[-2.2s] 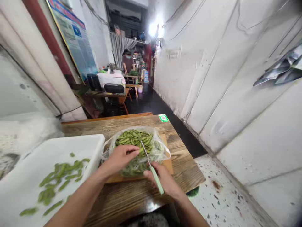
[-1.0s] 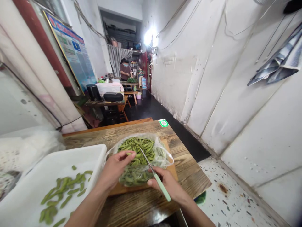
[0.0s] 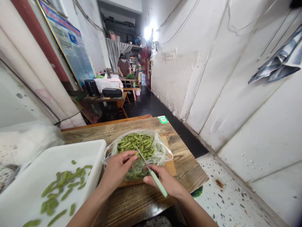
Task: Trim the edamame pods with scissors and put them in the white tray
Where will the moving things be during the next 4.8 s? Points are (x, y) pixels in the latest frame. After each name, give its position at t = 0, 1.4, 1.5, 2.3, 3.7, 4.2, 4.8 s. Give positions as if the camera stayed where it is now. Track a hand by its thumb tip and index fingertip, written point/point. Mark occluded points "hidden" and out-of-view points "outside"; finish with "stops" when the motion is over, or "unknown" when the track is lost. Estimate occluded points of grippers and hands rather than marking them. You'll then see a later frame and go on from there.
green edamame pod: hidden hidden hidden (136, 160) (132, 159) (130, 162) hidden
left hand: (138, 155)/(138, 153) (128, 144)/(128, 148) (127, 144)/(128, 147) (138, 158)/(140, 157) (138, 158)/(136, 159) (136, 160)/(133, 164) (126, 148)/(125, 154)
right hand: (143, 180)/(143, 173) (148, 175)/(148, 174) (148, 175)/(148, 173) (145, 181)/(146, 177) (145, 178)/(143, 178) (142, 179)/(143, 184) (147, 176)/(146, 176)

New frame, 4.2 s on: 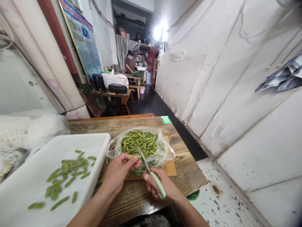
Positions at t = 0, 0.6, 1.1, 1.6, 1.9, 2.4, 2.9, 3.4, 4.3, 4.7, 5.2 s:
scissors with pale green handles: (151, 173) (155, 171) (156, 169) (157, 171) (154, 171) (153, 171) (152, 173) (155, 169) stops
green edamame pod: hidden hidden (134, 146) (141, 153) (138, 156) (136, 153) (138, 157) hidden hidden hidden hidden
left hand: (139, 156)/(136, 160) (129, 144)/(128, 150) (136, 145)/(137, 147) (143, 155)/(144, 154) (142, 156)/(142, 157) (141, 152)/(137, 152) (144, 156)/(141, 158) (126, 145)/(127, 147) (143, 150)/(145, 149) (141, 152)/(143, 151) (143, 154)/(144, 157)
right hand: (144, 175)/(144, 180) (149, 173)/(147, 173) (151, 172)/(149, 172) (150, 176)/(148, 174) (147, 177)/(149, 177) (147, 175)/(145, 174) (144, 178)/(147, 179) (149, 173)/(149, 172) (149, 173)/(149, 170) (148, 173)/(146, 171) (147, 172)/(147, 174)

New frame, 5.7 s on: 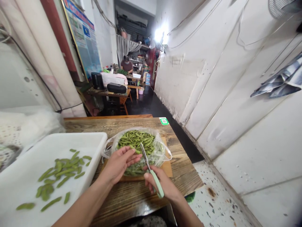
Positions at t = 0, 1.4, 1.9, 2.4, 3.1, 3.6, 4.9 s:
scissors with pale green handles: (151, 171) (150, 170) (150, 169) (149, 172) (146, 175) (151, 170) (147, 174)
left hand: (137, 150)/(133, 151) (119, 139)/(122, 138) unknown
right hand: (144, 174)/(142, 171) (144, 174)/(143, 173) (141, 182)/(145, 179) (137, 184)/(141, 180) (137, 184)/(139, 181) (143, 177)/(144, 176) (139, 180)/(142, 183)

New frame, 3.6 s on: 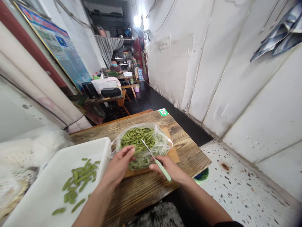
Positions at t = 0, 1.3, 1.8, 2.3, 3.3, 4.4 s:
green edamame pod: (134, 149) (140, 155) hidden hidden hidden hidden
left hand: (137, 149)/(135, 148) (143, 154)/(141, 154) (111, 146)/(110, 143) (134, 135)/(135, 137) (136, 145)/(137, 148) (140, 149)/(138, 152)
right hand: (149, 168)/(151, 166) (145, 171)/(151, 173) (148, 167)/(149, 166) (152, 165)/(154, 163) (147, 166)/(148, 165) (146, 166)/(148, 170)

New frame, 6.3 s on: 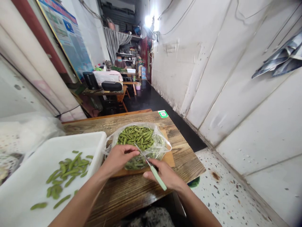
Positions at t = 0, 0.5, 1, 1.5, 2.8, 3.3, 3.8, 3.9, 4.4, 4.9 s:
green edamame pod: hidden hidden hidden hidden hidden (137, 147) (138, 153) (138, 153) (138, 150) (139, 153)
left hand: (140, 152)/(140, 153) (135, 144)/(133, 145) (139, 147)/(135, 150) (141, 149)/(137, 152) (129, 139)/(131, 140) (139, 147)/(140, 146) (141, 153)/(141, 155) (142, 153)/(141, 155) (139, 149)/(136, 150) (142, 152)/(138, 154)
right hand: (143, 176)/(143, 167) (145, 169)/(145, 166) stops

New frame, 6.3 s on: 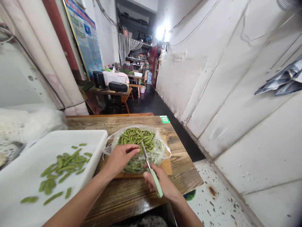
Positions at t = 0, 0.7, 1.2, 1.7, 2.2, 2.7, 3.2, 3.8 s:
left hand: (140, 148)/(141, 147) (136, 148)/(136, 148) (135, 145)/(130, 150) (135, 147)/(129, 152) (98, 146)/(99, 143) (129, 141)/(129, 145) (138, 151)/(140, 151) (140, 154)/(138, 157)
right hand: (144, 173)/(143, 169) (141, 172)/(143, 171) (141, 172)/(139, 169) (140, 173)/(138, 172) (144, 167)/(142, 170) (146, 170)/(144, 171) (141, 175)/(140, 169) (143, 175)/(143, 174)

